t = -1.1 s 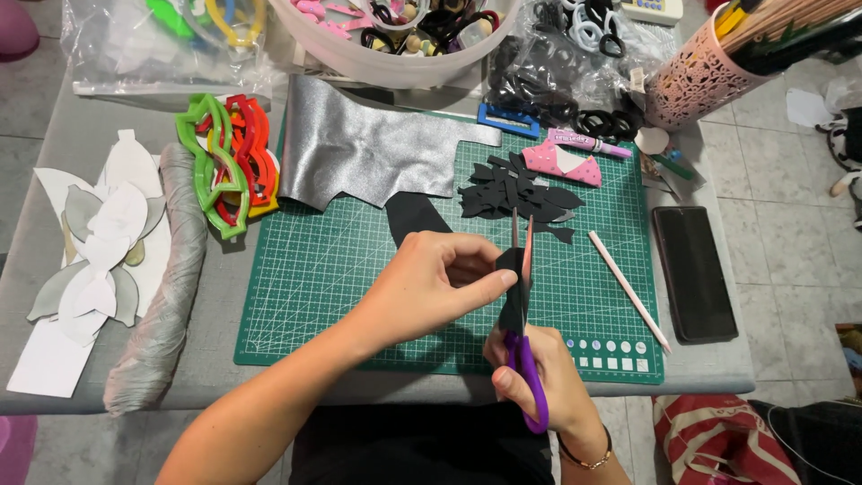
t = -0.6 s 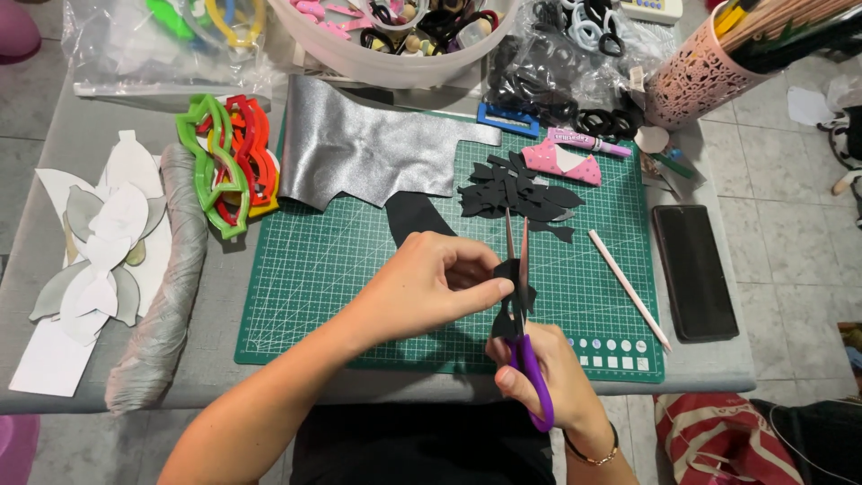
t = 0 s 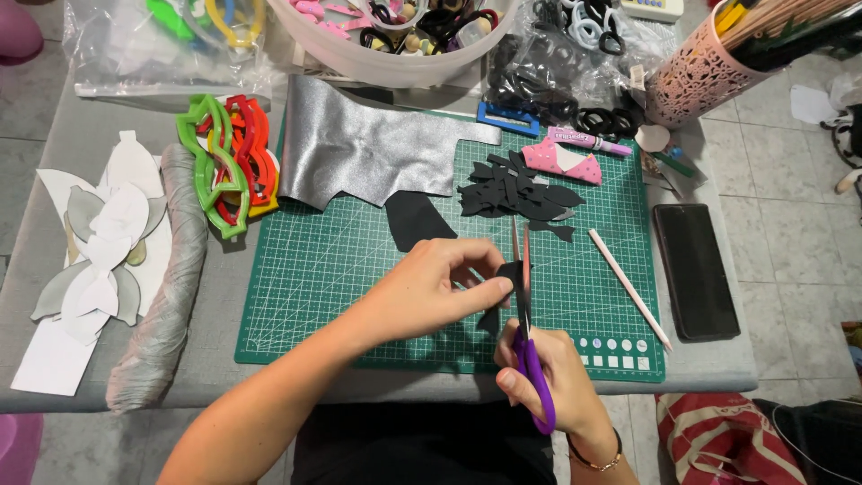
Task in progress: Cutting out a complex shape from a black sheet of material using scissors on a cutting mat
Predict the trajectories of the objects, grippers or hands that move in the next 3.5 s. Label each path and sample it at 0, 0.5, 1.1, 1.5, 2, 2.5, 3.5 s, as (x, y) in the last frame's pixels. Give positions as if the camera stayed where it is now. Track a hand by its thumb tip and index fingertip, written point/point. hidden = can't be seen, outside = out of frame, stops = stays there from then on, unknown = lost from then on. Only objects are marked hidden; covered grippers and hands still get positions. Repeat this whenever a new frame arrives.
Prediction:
small black material piece: (508, 283) (519, 258) (504, 265) (501, 269) (498, 272) (498, 273) (505, 277)
left hand: (508, 286)/(495, 293) (517, 264)/(513, 270) (500, 267)/(498, 270) (502, 274)/(499, 275) (499, 277)/(499, 279) (504, 271)/(498, 275) (511, 274)/(502, 283)
right hand: (496, 370)/(518, 375) (507, 369)/(516, 362) (517, 383)/(525, 359) (525, 383)/(533, 356) (521, 380)/(542, 361) (519, 379)/(544, 365) (480, 362)/(494, 365)

